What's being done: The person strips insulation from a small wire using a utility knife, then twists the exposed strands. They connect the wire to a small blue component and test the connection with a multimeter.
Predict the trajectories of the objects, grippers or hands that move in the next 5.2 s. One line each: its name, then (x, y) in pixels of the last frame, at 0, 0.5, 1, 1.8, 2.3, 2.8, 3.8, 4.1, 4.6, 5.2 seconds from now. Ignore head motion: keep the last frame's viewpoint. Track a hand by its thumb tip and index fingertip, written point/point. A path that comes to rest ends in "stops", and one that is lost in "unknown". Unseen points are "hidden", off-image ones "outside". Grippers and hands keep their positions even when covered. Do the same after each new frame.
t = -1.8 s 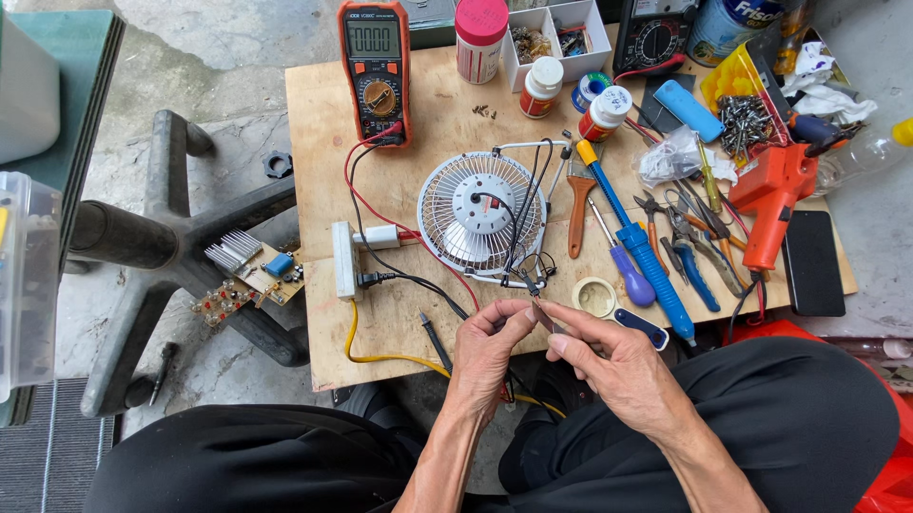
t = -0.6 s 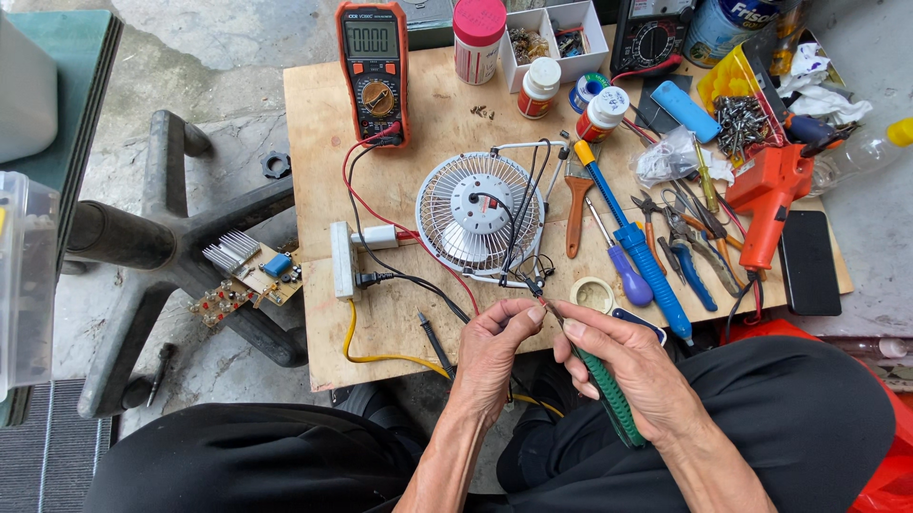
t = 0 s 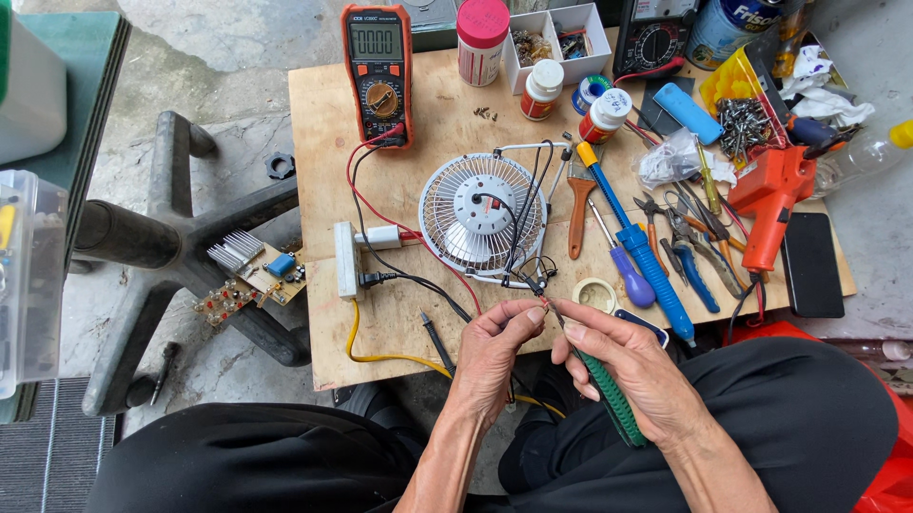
green utility knife: (596, 373) (598, 376) (598, 377) (600, 377) (600, 377) (599, 377) (597, 378) (599, 376) (597, 376) (576, 353)

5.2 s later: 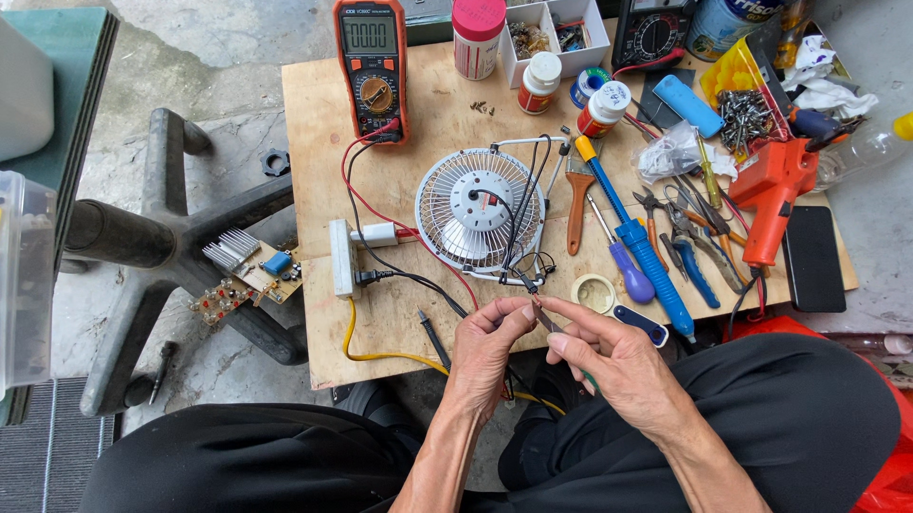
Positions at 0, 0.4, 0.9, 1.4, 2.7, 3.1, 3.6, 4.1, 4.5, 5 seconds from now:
green utility knife: (573, 351) (572, 351) (573, 351) (570, 341) (594, 373) (589, 377) (598, 375) stops

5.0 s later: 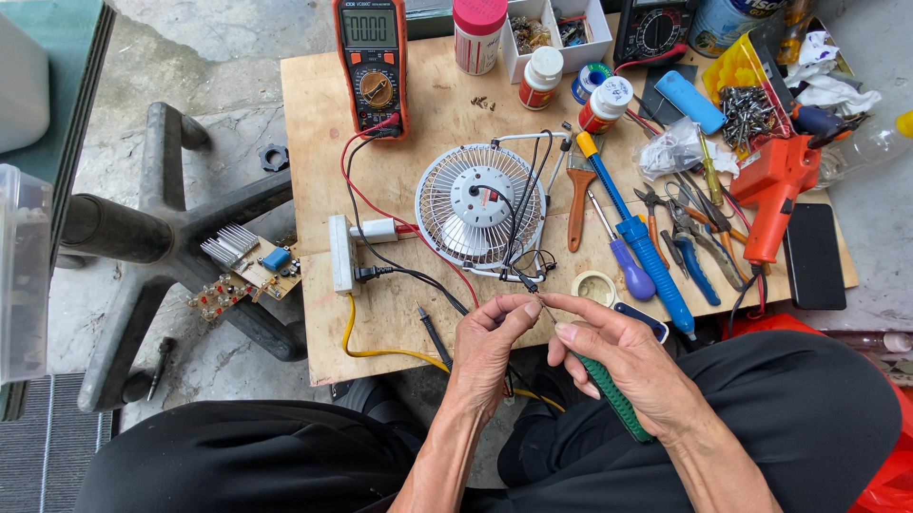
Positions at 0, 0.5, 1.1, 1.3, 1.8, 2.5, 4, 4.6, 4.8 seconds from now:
green utility knife: (599, 373) (604, 372) (600, 371) (600, 372) (574, 338) (577, 335) (585, 368) (598, 358) (589, 330)
small blue component: hidden hidden hidden hidden hidden hidden (515, 334) (495, 325) (489, 322)
left hand: (536, 307)/(537, 303) (534, 309)/(535, 305) (535, 309)/(537, 303) (534, 308)/(536, 302) (531, 306)/(534, 304) (532, 305)/(533, 303) (528, 301)/(534, 299) (524, 296)/(526, 289) (527, 299)/(520, 292)
right hand: (560, 331)/(537, 295) (567, 329)/(541, 301) (565, 329)/(539, 299) (564, 330)/(539, 297) (549, 341)/(535, 295) (550, 337)/(536, 294) (557, 322)/(534, 292) (567, 305)/(547, 279) (543, 303)/(541, 288)

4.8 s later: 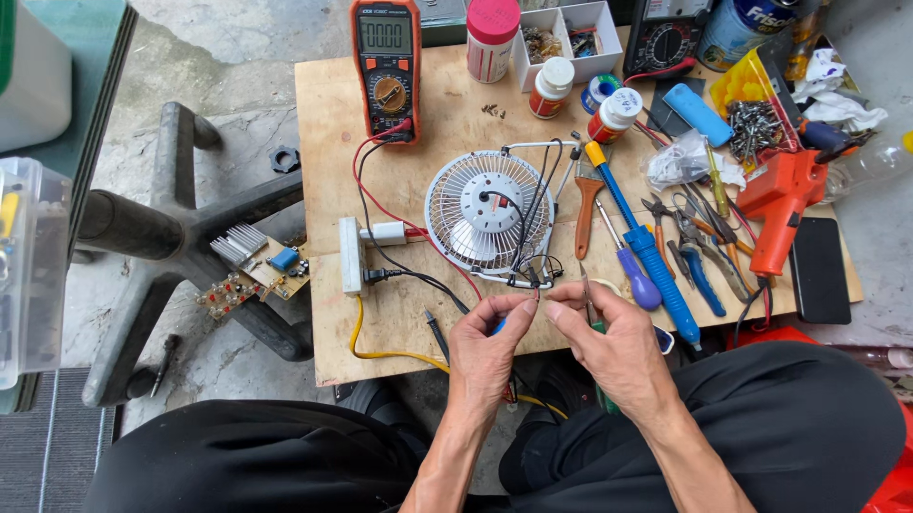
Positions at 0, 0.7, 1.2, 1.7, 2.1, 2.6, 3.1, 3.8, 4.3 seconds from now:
green utility knife: (598, 336) (577, 330) (566, 316) (555, 327) (555, 328) (556, 325) (557, 322) (561, 317) (572, 315)
thin wire: (538, 295) (526, 298) (518, 295) (506, 289) (502, 290) (505, 290) (510, 291) (512, 295) (522, 287)
small blue component: (498, 326) (489, 327) (486, 332) (482, 337) (479, 333) (475, 327) (470, 321) (468, 320) (476, 312)
left hand: (536, 304)/(530, 297) (525, 307)/(520, 302) (514, 303)/(521, 307) (495, 297)/(504, 301) (493, 300)/(503, 293) (505, 298)/(502, 287) (509, 297)/(506, 287) (508, 307)/(504, 295) (517, 299)/(513, 288)
right hand: (553, 309)/(551, 294) (537, 302)/(530, 302) (527, 298)/(525, 313) (512, 293)/(509, 300) (512, 291)/(507, 297) (514, 290)/(515, 289) (518, 287)/(516, 292) (520, 299)/(506, 283) (530, 295)/(524, 279)

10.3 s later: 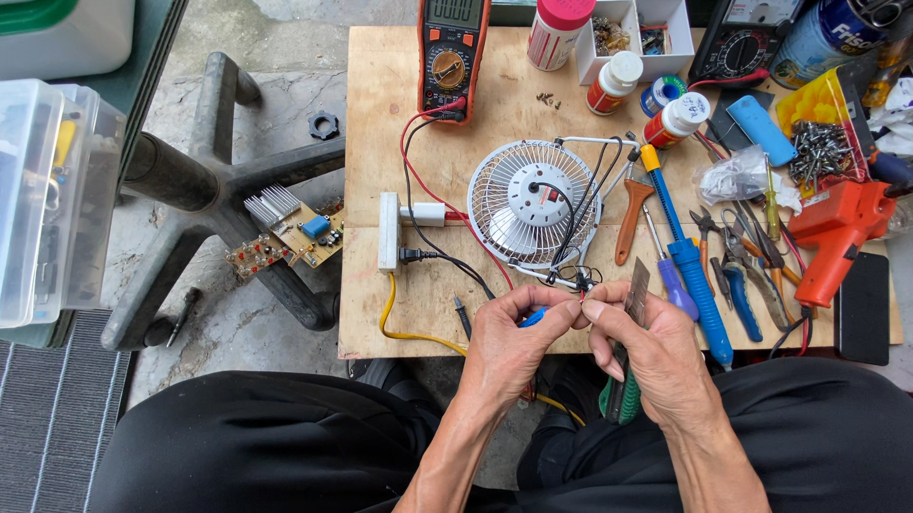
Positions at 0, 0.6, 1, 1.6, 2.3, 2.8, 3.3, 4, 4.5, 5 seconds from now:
green utility knife: (626, 342) (623, 351) (624, 356) (623, 354) (625, 364) (616, 378) stops
right hand: (590, 305)/(587, 311) (590, 309)/(588, 315) (593, 310)/(590, 311) (590, 311)/(585, 311) (619, 299)/(587, 273) (597, 311)/(576, 330) (589, 315)/(572, 335) (591, 315)/(567, 314) (590, 318)/(566, 318) (591, 315)/(571, 334)

